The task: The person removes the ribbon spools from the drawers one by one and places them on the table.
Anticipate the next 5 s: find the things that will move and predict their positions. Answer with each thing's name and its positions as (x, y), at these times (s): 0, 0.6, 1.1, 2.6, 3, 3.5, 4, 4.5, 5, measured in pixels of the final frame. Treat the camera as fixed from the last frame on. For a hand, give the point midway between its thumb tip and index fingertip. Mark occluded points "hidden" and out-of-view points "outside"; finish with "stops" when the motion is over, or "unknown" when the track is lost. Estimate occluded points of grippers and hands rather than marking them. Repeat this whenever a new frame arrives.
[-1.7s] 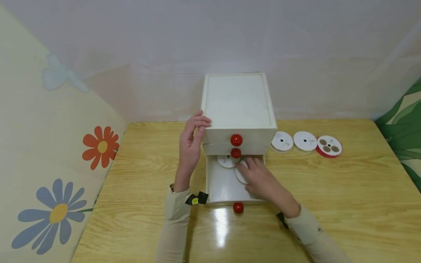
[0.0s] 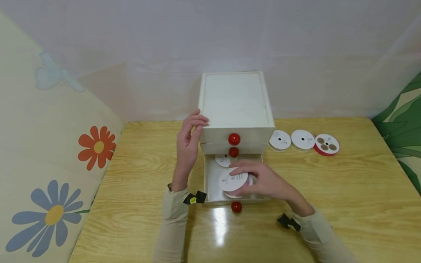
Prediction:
pink ribbon spool: (235, 181) (241, 174) (248, 173) (290, 143) (291, 144) (286, 154) (287, 158) stops
right hand: (226, 184) (234, 178) (244, 177) (285, 143) (285, 142) (280, 151) (280, 158) (280, 160) (281, 161)

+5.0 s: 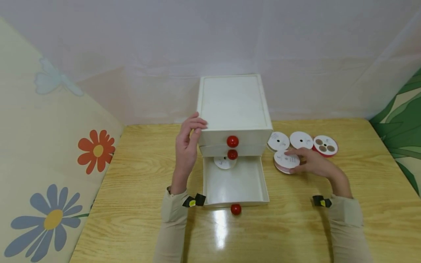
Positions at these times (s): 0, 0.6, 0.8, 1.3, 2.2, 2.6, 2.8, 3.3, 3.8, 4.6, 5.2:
white spool of pale ribbon: (224, 161) (224, 161) (224, 161) (224, 161) (225, 186) (225, 188) (224, 185) (225, 180) (228, 179) (241, 171) (274, 157)
right hand: (280, 163) (275, 157) (265, 161) (231, 175) (224, 179) (219, 193) (216, 189) (217, 183) (220, 182) (236, 176) (269, 162)

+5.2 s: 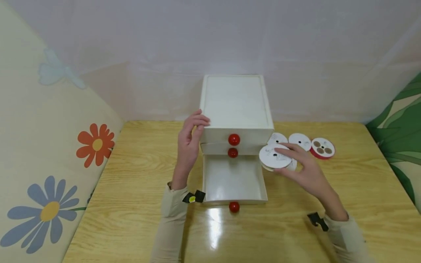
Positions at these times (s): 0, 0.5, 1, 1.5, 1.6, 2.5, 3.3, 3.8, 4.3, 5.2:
white spool of pale ribbon: (275, 156) (304, 150) (311, 159) (310, 165) stops
white drawer with red knob: (234, 180) (234, 180) (234, 180) (234, 180) (234, 180) (234, 180) (234, 180) (234, 180) (233, 180) (232, 172)
right hand: (269, 161) (295, 153) (303, 161) (301, 169) (300, 170) (300, 166) (250, 192) (230, 211) (223, 209) (222, 194)

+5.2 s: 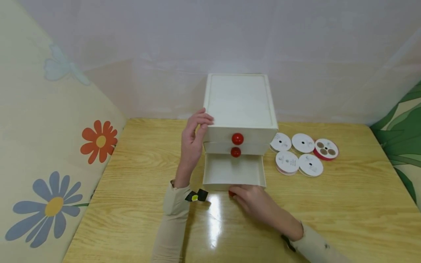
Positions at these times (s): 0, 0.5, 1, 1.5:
white drawer with red knob: (234, 171) (233, 164) (234, 158) (234, 156)
right hand: (224, 194) (223, 181) (224, 168) (224, 164)

